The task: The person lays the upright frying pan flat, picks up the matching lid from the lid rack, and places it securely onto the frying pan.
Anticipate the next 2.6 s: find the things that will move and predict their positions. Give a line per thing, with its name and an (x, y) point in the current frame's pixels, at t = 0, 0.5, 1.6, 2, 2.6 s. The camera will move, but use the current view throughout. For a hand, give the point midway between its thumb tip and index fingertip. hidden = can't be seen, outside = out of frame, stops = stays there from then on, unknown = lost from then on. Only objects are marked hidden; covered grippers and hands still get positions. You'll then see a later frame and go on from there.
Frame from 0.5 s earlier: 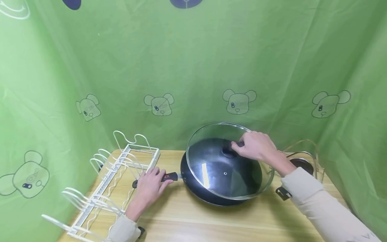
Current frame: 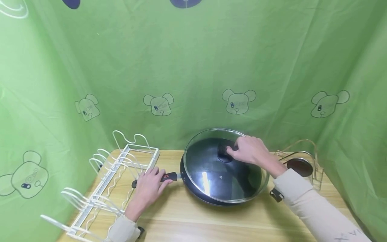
glass pan lid with black handle: (226, 165) (224, 167) (222, 170) stops
right hand: (243, 151) (239, 154) (236, 156) stops

